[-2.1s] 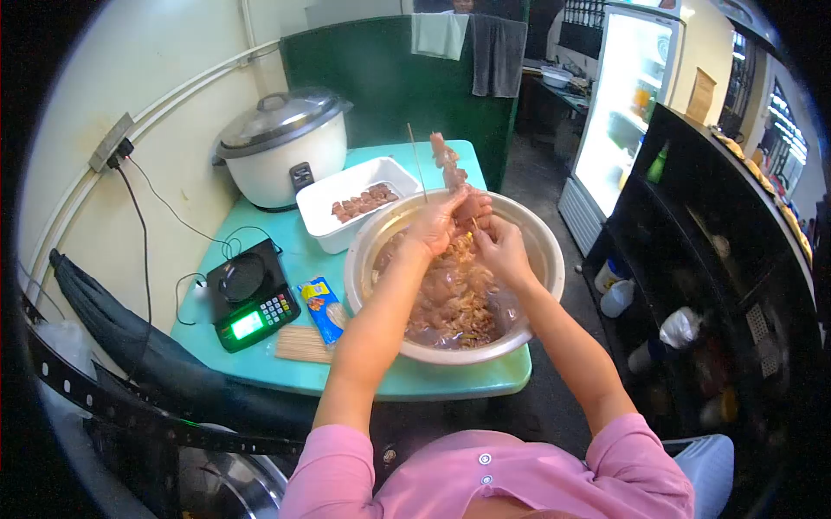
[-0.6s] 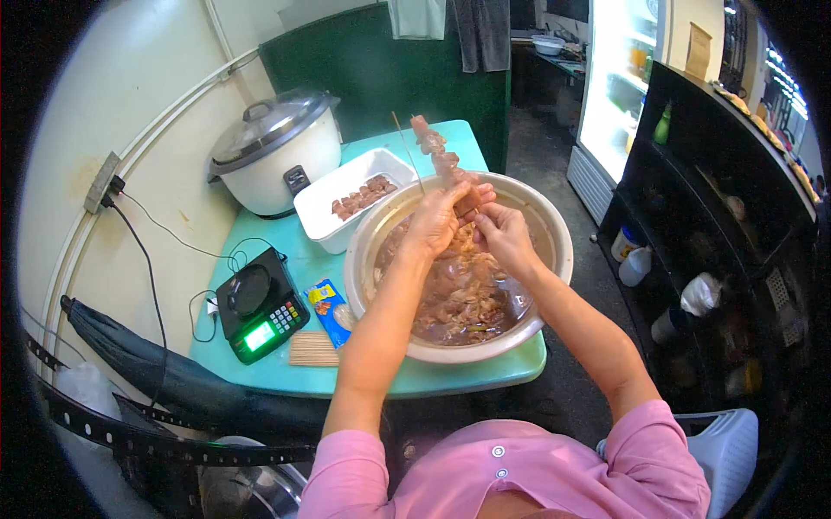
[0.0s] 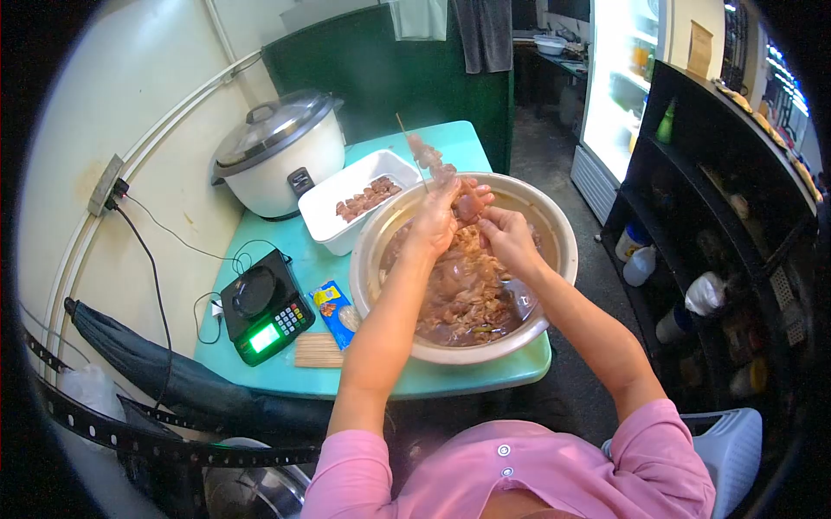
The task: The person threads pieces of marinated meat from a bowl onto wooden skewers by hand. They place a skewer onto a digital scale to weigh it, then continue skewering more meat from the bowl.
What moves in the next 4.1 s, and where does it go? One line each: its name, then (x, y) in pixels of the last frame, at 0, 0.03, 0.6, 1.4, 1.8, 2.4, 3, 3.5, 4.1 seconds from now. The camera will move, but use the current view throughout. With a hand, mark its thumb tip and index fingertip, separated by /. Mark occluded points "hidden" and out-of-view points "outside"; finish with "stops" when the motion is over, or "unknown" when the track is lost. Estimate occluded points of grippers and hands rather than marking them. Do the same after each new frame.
wooden skewer loaded with meat: (441, 174) (441, 174) (433, 191) (431, 195) (431, 195) (426, 202) stops
left hand: (455, 175)/(473, 178) (456, 176)/(473, 179) (427, 166)/(445, 170) (406, 166)/(421, 165) (414, 167)/(429, 167) (375, 166)/(394, 165) (387, 172)/(402, 170) (391, 171)/(404, 170) (376, 165)/(394, 162)
right hand: (480, 218)/(476, 228) (480, 217)/(476, 228) (477, 226)/(470, 226) (475, 226)/(469, 225) (475, 225)/(469, 225) (476, 232)/(470, 231) stops

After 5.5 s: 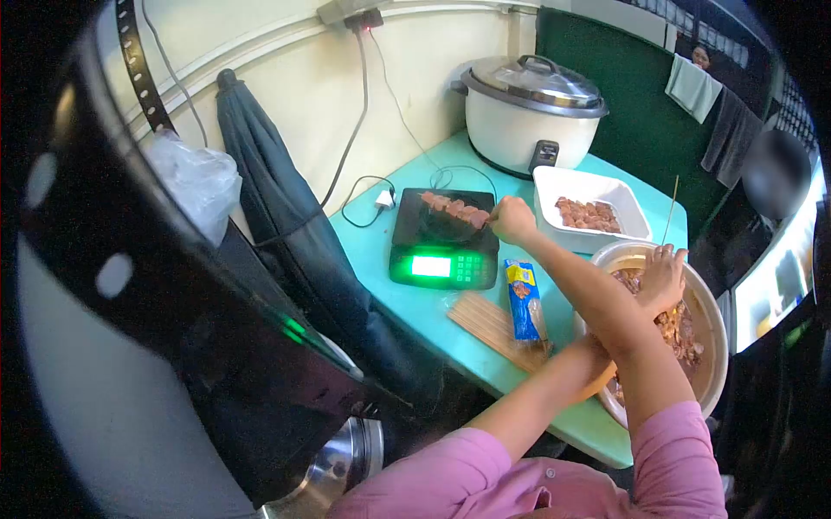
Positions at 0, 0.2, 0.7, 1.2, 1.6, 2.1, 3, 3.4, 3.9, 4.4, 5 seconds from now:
wooden skewer loaded with meat: (457, 209) (457, 211) (456, 211) (456, 211) (456, 211) (456, 211) (456, 211) (457, 211) (456, 212) (456, 210) (688, 249)
left hand: (680, 273)/(680, 245) (681, 272)/(681, 244) (676, 275)/(676, 251) (675, 278)/(676, 255) (669, 279)/(670, 259) (666, 281)/(667, 262) (673, 280)/(674, 262) (675, 280)/(675, 261) (675, 278)/(675, 259) (676, 278)/(675, 258) (661, 224)/(674, 229)
right hand: (493, 220)/(496, 215) (493, 221)/(496, 219) (531, 226)/(532, 225) (535, 242)/(535, 237) (536, 242)/(537, 237) (537, 243)/(537, 238) (508, 231)/(512, 231) (496, 227)/(500, 227) (493, 228)/(498, 229) (493, 220)/(494, 220) (685, 294)/(678, 296)

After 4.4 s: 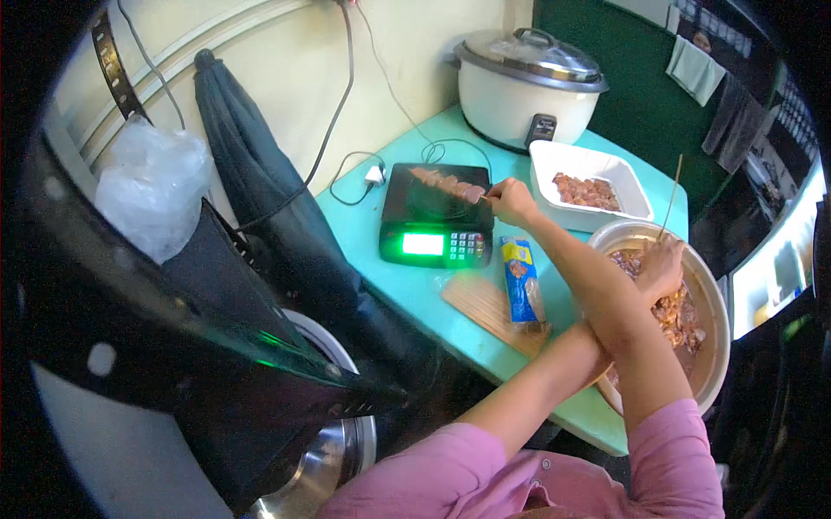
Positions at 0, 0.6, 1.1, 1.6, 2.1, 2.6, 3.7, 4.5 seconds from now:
wooden skewer loaded with meat: (449, 186) (695, 233) (693, 288) (691, 287) (698, 287) (748, 287) (745, 286) (756, 289)
left hand: (679, 262)/(678, 241) (666, 204)/(679, 211) (680, 207)/(694, 218) (686, 220)/(693, 228) (695, 224)/(699, 233) (673, 369)/(676, 367) (677, 368)/(683, 361) (694, 329)/(691, 324)
right hand: (488, 196)/(489, 196) (690, 280)/(683, 282) (693, 330)/(685, 335) (687, 331)/(678, 332) (696, 329)/(687, 330) (724, 327)/(718, 324) (723, 325)/(717, 322) (730, 327)/(725, 321)

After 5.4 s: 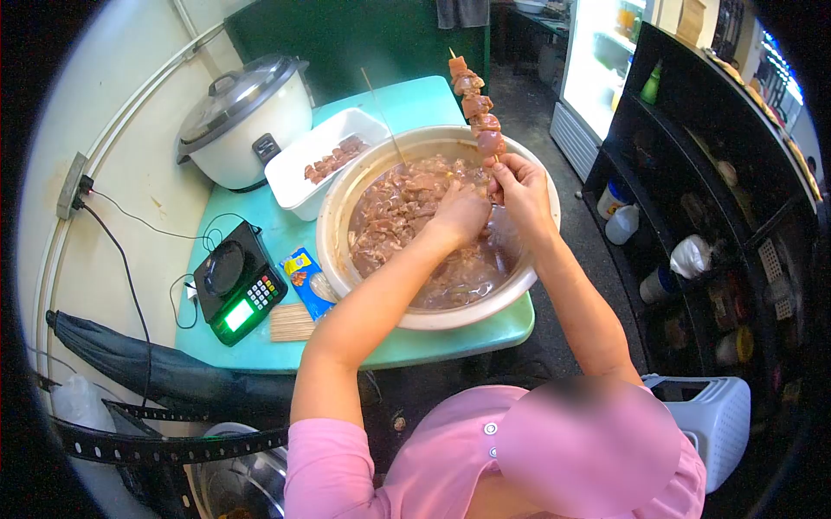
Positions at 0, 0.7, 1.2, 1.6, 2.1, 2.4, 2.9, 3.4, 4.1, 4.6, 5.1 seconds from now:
wooden skewer loaded with meat: (476, 108) (470, 108) (466, 113) (463, 117) (460, 120) (459, 119) (456, 121) (456, 122) (450, 127) stops
left hand: (474, 214)/(478, 209) (407, 236)/(411, 227) (402, 264)/(398, 255) (398, 210)/(397, 213) (371, 217)/(369, 211) (356, 225)/(355, 223) (352, 216)/(353, 211) (351, 190)/(356, 188) (367, 180)/(373, 177) (378, 167)/(372, 152) (358, 205)/(357, 202)
right hand: (495, 160)/(484, 163) (492, 161)/(481, 162) (489, 164)/(480, 168) (488, 167)/(479, 170) (489, 167)/(479, 172) (489, 168)/(480, 172) stops

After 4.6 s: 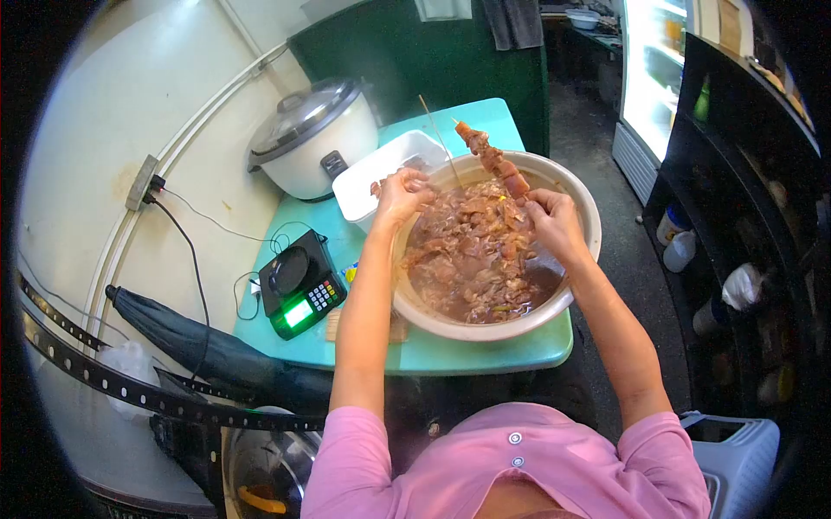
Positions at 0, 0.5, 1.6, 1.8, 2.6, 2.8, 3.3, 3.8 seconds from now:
wooden skewer loaded with meat: (493, 160) (492, 160) (492, 161) (491, 162) (490, 164) (491, 163) (505, 149) (514, 151)
left hand: (433, 190)/(428, 176) (415, 224)/(415, 220) (420, 199)/(419, 199) (422, 206)/(420, 206) (443, 187)/(438, 191) (446, 182)/(446, 181) (450, 186)/(452, 180) (460, 203)/(456, 197)
right hand: (527, 201)/(520, 203) (527, 200)/(521, 201) (528, 201)/(520, 203) (527, 201)/(520, 202) (527, 201)/(522, 204) (528, 201)/(524, 203) (539, 191)/(531, 195) (543, 194)/(534, 197)

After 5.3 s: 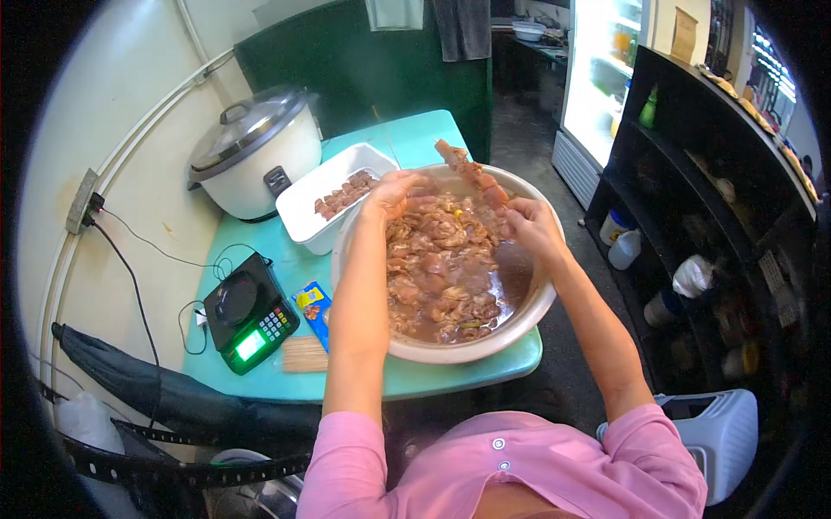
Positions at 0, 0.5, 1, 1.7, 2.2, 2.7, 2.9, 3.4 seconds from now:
piece of marinated meat: (418, 189) (415, 177) (418, 184) (422, 190) (427, 193) (430, 202) (432, 202) (421, 199)
left hand: (427, 168)/(430, 170) (421, 163)/(414, 163) (420, 161)/(424, 163) (422, 169)/(432, 176) (428, 183)/(432, 179) (431, 201)/(447, 193) (430, 205)/(447, 192) (426, 194)/(434, 189)

